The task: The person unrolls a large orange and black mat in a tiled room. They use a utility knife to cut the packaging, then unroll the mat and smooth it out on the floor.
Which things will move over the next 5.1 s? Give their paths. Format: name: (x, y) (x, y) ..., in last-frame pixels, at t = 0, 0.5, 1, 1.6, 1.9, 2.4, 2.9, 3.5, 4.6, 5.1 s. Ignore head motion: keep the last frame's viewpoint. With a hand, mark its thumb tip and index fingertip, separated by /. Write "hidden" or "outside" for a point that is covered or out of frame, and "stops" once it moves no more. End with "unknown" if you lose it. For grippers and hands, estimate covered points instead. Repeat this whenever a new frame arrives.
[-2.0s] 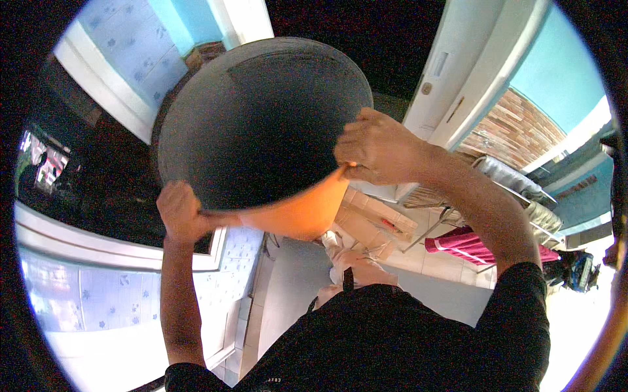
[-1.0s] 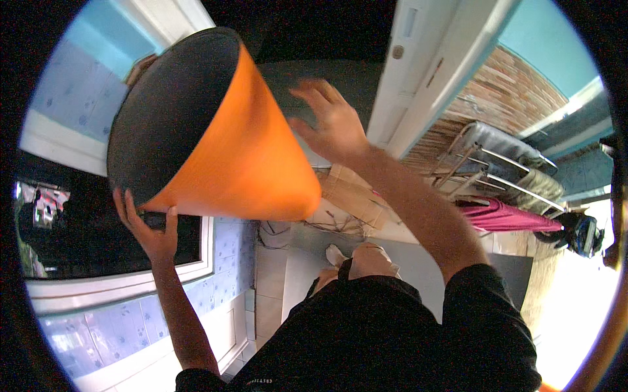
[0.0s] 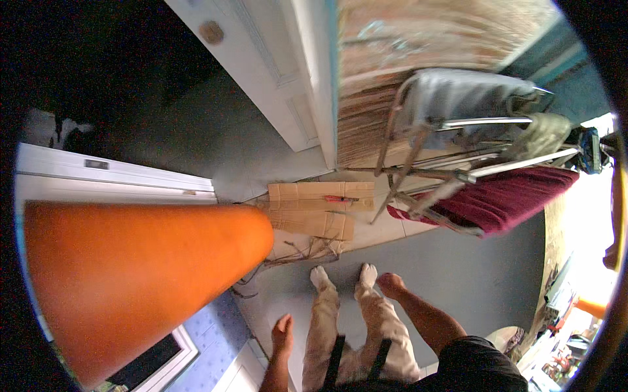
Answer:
red utility knife: (341, 199) (340, 199) (340, 250) (457, 346) (434, 387) outside outside outside (540, 344) (523, 320)
left hand: (291, 321)/(288, 317) (318, 325)/(299, 316) (321, 331)/(305, 322) (280, 300)/(279, 305) (307, 281)/(306, 291) (421, 309)/(413, 306) (460, 292)/(452, 291) (537, 308)/(533, 307) (496, 364)/(492, 367) outside
right hand: (381, 286)/(380, 283) (341, 209)/(342, 198) (347, 266)/(349, 263) (444, 336)/(448, 332) (418, 381)/(419, 377) outside outside outside (527, 348)/(528, 345) (512, 325)/(512, 324)

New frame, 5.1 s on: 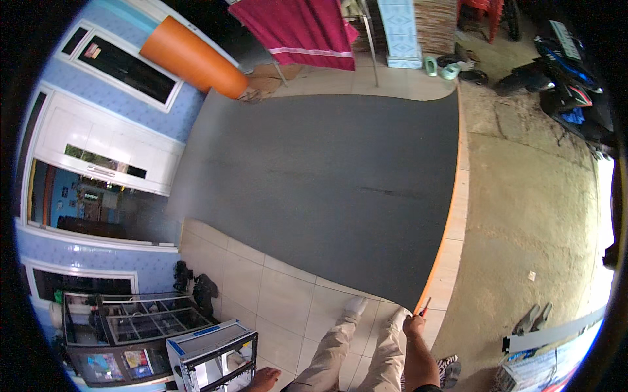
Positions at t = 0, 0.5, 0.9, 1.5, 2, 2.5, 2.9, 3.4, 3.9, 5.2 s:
large orange mat with black backing: (319, 176) (247, 189) (166, 198) (176, 174) (207, 135) (193, 122) (157, 117) (169, 89) (167, 84) (102, 150)
red utility knife: (424, 310) (426, 316) (434, 343) hidden hidden (193, 100) (193, 105) outside hidden outside
left hand: (277, 378)/(278, 372) (316, 357)/(314, 353) (279, 296)/(301, 297) (256, 231)/(262, 231) (215, 161)/(224, 165) (218, 153)/(232, 164) (193, 175)/(198, 180) (209, 167)/(211, 170) (132, 149)/(135, 159) (56, 197)/(56, 206)
right hand: (407, 316)/(412, 319) (426, 304)/(429, 313) (438, 270)/(422, 293) unknown

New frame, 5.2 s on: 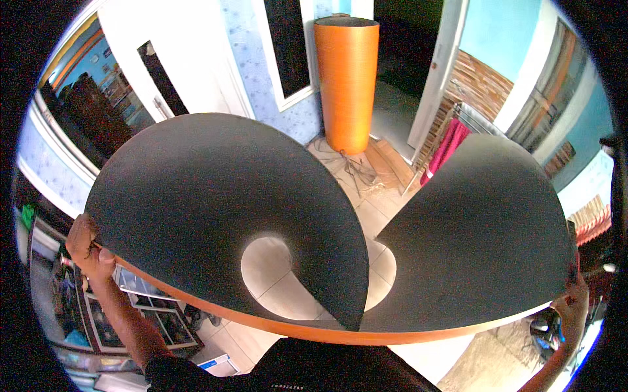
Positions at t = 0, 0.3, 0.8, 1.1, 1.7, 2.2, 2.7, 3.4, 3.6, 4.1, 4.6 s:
large orange mat with black backing: (339, 314) (352, 305) (350, 303) (359, 288) (375, 250) (396, 239) (407, 251) (394, 273) (389, 284) (391, 308) (412, 288)
red utility knife: (575, 257) (559, 287) (541, 309) (535, 298) (549, 320) (560, 326) (572, 262) (484, 183) (457, 187) (439, 193) (508, 262)
left hand: (108, 249)/(92, 232) (125, 235)/(110, 225) (166, 221)/(150, 208) (179, 181)/(168, 173) (303, 131)/(287, 110) (357, 190)/(341, 173) (378, 270)/(366, 255) (387, 326)/(395, 327) (442, 323)/(397, 321) (468, 307)/(445, 286) (454, 230)/(437, 205)
right hand: (555, 305)/(561, 298) (532, 329)/(544, 328) (512, 349)/(520, 345) (505, 334)/(519, 333) (517, 346)/(531, 348) (525, 358)/(536, 355) (558, 292)/(568, 299) (475, 198)/(484, 208) (442, 203)/(450, 211) (434, 207)/(428, 213) (516, 278)/(515, 269)

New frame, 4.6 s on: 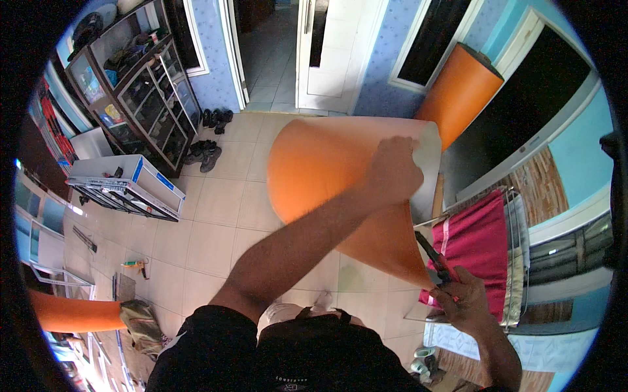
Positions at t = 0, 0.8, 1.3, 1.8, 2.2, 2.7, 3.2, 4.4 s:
large orange mat with black backing: (343, 176) (398, 162) (359, 209) (292, 361) outside outside (302, 383) (293, 319)
red utility knife: (441, 269) (524, 95) (575, 170) outside outside outside outside outside
left hand: (413, 170)/(416, 147) (346, 230)/(378, 221) (224, 243)/(230, 227) (117, 303)/(125, 292) (106, 354)/(112, 343) outside outside (271, 391)/(274, 389)
right hand: (435, 296)/(442, 289) (529, 114)/(519, 115) (581, 199)/(568, 189) outside outside outside outside outside

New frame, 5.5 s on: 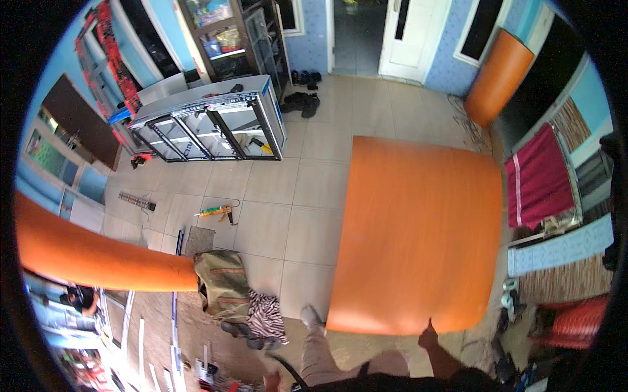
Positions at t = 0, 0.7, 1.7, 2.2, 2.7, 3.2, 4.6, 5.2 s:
large orange mat with black backing: (417, 233) (417, 233) (417, 233) (417, 233) (417, 233) (415, 223) (439, 179) (420, 164)
red utility knife: (430, 324) (362, 273) (311, 203) (344, 130) (336, 132) (331, 133) hidden (324, 103)
left hand: (273, 334)/(277, 332) (228, 270)/(231, 276) (317, 70)/(315, 76) (371, 66)/(367, 68) (443, 89)/(442, 91) (489, 147)/(486, 151) (488, 137)/(488, 132) (485, 136)/(480, 133)
right hand: (430, 326)/(426, 333) (356, 279)/(357, 284) (326, 189)/(323, 197) (366, 139)/(361, 139) (341, 110)/(336, 114) (326, 144)/(322, 147) (320, 116)/(316, 112) (320, 119)/(320, 117)

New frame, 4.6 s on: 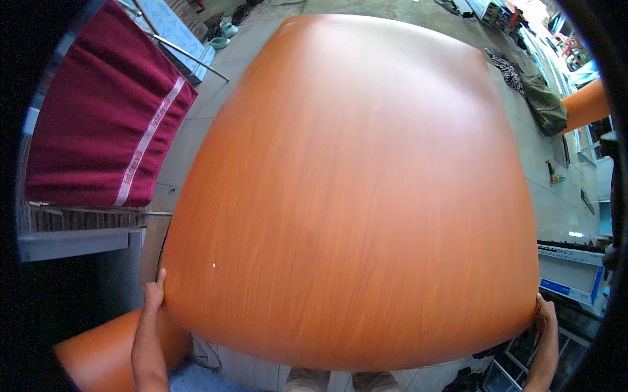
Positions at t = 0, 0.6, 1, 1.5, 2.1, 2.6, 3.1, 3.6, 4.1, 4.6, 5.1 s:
large orange mat with black backing: (353, 171) (355, 234) (346, 245) (350, 241) (347, 272) (337, 285) (333, 311) (341, 322) (342, 299) (346, 290) (350, 274)
red utility knife: hidden (499, 338) (483, 355) (500, 371) (482, 377) (470, 380) hidden hidden hidden (475, 386) hidden
left hand: (163, 270)/(158, 283) (167, 281)/(174, 291) (171, 312)/(179, 308) (176, 318)/(171, 332) (185, 316)/(181, 320) (187, 343)/(192, 338) (184, 347)/(183, 355) (218, 351)/(200, 346) outside (323, 373)/(300, 357) (332, 358)/(318, 341)
right hand: (539, 293)/(534, 303) (509, 307)/(501, 314) (500, 333)/(489, 338) (508, 347)/(503, 352) (498, 335)/(493, 339) (482, 366)/(476, 366) (494, 373)/(491, 376) (488, 357)/(492, 363) (483, 367)/(483, 369) (487, 356)/(485, 364) (461, 348)/(465, 346)

